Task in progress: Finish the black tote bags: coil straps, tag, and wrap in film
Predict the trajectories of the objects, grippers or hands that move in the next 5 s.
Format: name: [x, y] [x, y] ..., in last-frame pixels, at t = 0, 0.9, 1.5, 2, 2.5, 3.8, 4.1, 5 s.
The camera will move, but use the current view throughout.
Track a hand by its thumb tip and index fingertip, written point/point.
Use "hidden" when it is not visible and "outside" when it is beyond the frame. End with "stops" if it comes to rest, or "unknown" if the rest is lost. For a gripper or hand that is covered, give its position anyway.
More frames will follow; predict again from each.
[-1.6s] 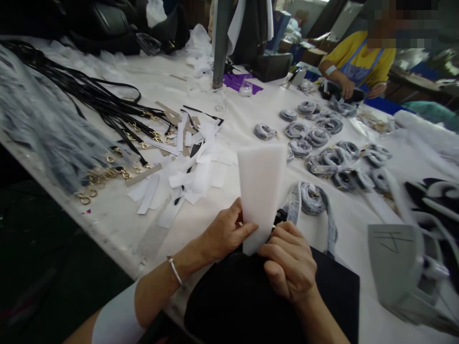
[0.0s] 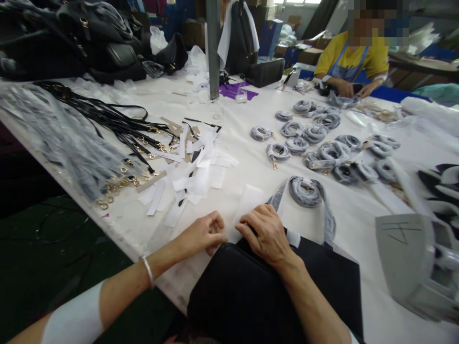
long white foam strip: [242, 215] [241, 222] [242, 229] [243, 234] [250, 223] [233, 232] [232, 231] [228, 235]
left hand: [228, 241]/[225, 237] [213, 278]/[208, 283] [205, 279]/[206, 282] [207, 262]/[214, 254] [244, 230]/[233, 234] [217, 252]/[214, 255] unknown
right hand: [238, 225]/[242, 229] [243, 222]/[242, 225] [247, 218]/[247, 220] [250, 219]/[247, 221] [260, 207]/[266, 210] [245, 216]/[243, 205] stops

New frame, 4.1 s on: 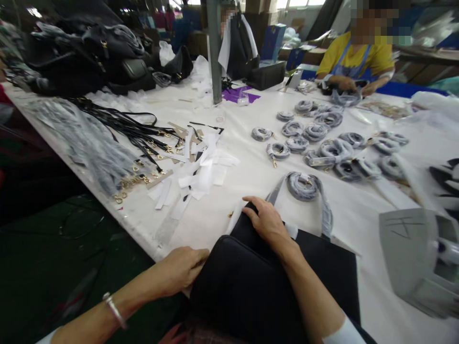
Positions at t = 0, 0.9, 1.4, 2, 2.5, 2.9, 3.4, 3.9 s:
black tote bag with wrapped handles: [271, 282] [271, 282] [271, 282] [279, 291] [278, 281] [285, 288] [295, 280] [302, 278]
long white foam strip: [232, 223] [228, 225] [229, 221] [233, 225] [245, 214] [247, 219] hidden hidden
right hand: [245, 209]/[243, 200] [246, 207]/[245, 202] [247, 205]/[245, 200] [254, 209]/[252, 199] [371, 328]/[369, 303] [376, 326]/[372, 304] [378, 337]/[372, 304] [376, 333]/[376, 307]

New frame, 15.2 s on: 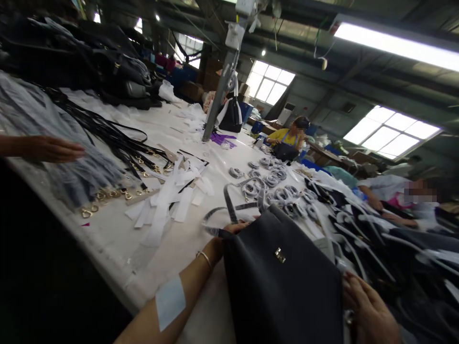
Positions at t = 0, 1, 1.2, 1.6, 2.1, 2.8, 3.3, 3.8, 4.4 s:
black tote bag with gold clasp: [283, 277] [282, 287] [273, 277] [277, 302] [272, 301] stops
right hand: [347, 282]/[344, 277] [246, 216]/[249, 216] [256, 205]/[255, 192] [270, 225]/[263, 225] [259, 252]/[252, 240] [282, 257]/[266, 254] [278, 268]/[266, 270] [287, 259]/[280, 256] outside/[291, 327]

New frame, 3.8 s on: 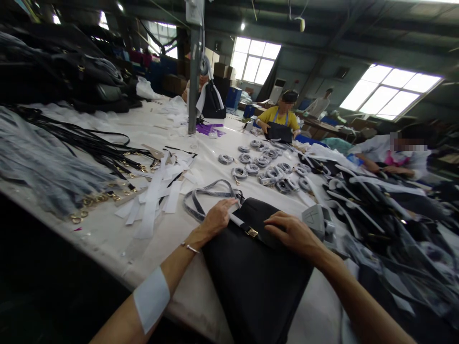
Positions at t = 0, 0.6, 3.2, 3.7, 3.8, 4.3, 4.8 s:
black tote bag with gold clasp: [258, 266] [258, 264] [249, 237] [246, 239] [245, 240] [245, 250] [241, 249]
small white wrapping piece: hidden hidden hidden [376, 180] [365, 176] [275, 178] [244, 182]
left hand: [229, 214]/[239, 203] [204, 226]/[204, 226] [233, 200]/[232, 201] [235, 200]/[234, 195] [235, 199]/[235, 197] [233, 194]/[237, 187] [235, 196]/[236, 198]
right hand: [269, 228]/[264, 226] [284, 309]/[273, 282] [369, 203]/[367, 204] [386, 177]/[383, 177] [375, 173]/[370, 174] [284, 175]/[287, 172] [248, 179]/[251, 179]

